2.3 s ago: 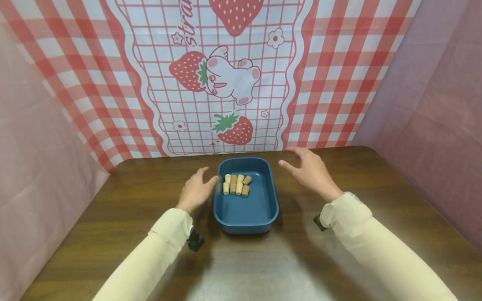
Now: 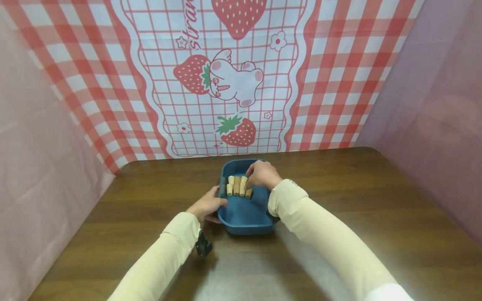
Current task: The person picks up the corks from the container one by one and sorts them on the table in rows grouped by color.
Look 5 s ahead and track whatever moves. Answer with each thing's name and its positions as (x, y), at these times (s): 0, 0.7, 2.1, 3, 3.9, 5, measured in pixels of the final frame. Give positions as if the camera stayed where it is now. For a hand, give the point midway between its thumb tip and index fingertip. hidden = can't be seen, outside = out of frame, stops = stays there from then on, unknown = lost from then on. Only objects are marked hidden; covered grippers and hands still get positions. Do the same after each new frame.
brown cork: (249, 193) (249, 193) hidden hidden (278, 167) (292, 178)
right hand: (251, 182) (251, 190) (253, 192) (258, 177) (281, 166) (295, 178)

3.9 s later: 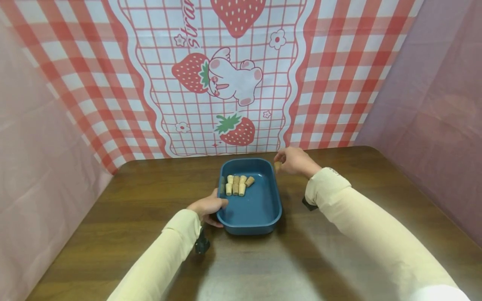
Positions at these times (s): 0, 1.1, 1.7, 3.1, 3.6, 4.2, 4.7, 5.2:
brown cork: (277, 166) (291, 177) (291, 182) stops
right hand: (280, 166) (294, 177) (294, 182) (292, 179) (291, 173) (281, 167) (269, 167) (259, 170)

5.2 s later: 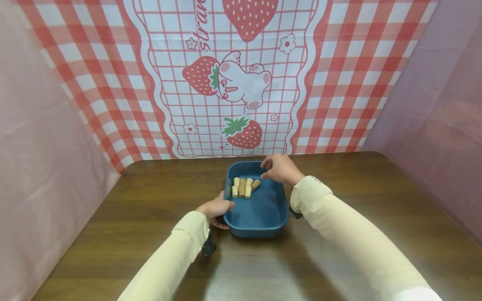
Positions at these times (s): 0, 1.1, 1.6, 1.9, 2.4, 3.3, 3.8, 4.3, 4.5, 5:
brown cork: (255, 185) (254, 186) hidden hidden hidden (263, 162) (282, 168) (298, 175) (303, 177) (308, 184)
right hand: (266, 172) (261, 182) (260, 185) (260, 184) (259, 179) (265, 168) (286, 167) (302, 174) (307, 177) (311, 185)

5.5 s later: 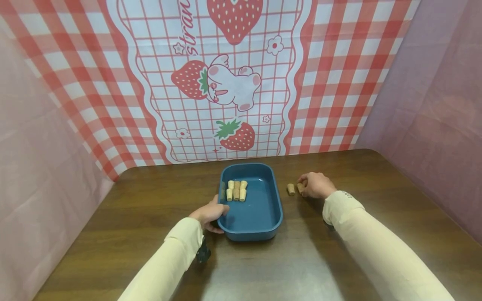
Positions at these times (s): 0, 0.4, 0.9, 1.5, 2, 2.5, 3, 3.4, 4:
right hand: (305, 188) (304, 188) (304, 188) (305, 185) (284, 171) (254, 178) (240, 184) (239, 189) (240, 194)

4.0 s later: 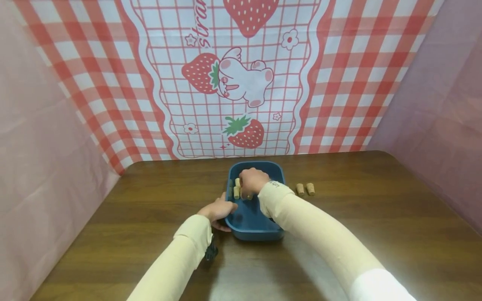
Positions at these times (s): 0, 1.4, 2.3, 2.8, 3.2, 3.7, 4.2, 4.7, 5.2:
brown cork: (244, 194) (261, 173) (306, 175) (322, 182) (325, 187) stops
right hand: (248, 192) (263, 173) (309, 175) (325, 182) (327, 186) stops

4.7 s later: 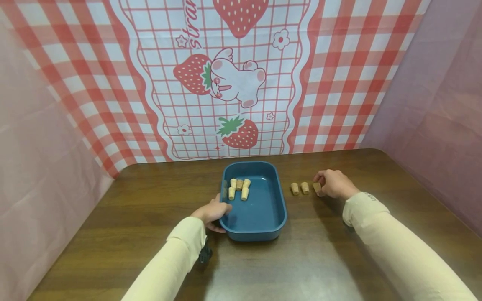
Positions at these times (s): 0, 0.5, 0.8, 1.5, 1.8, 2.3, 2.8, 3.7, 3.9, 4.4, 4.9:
right hand: (320, 188) (320, 186) (317, 178) (293, 169) (281, 168) (264, 170) (252, 173) (243, 182) stops

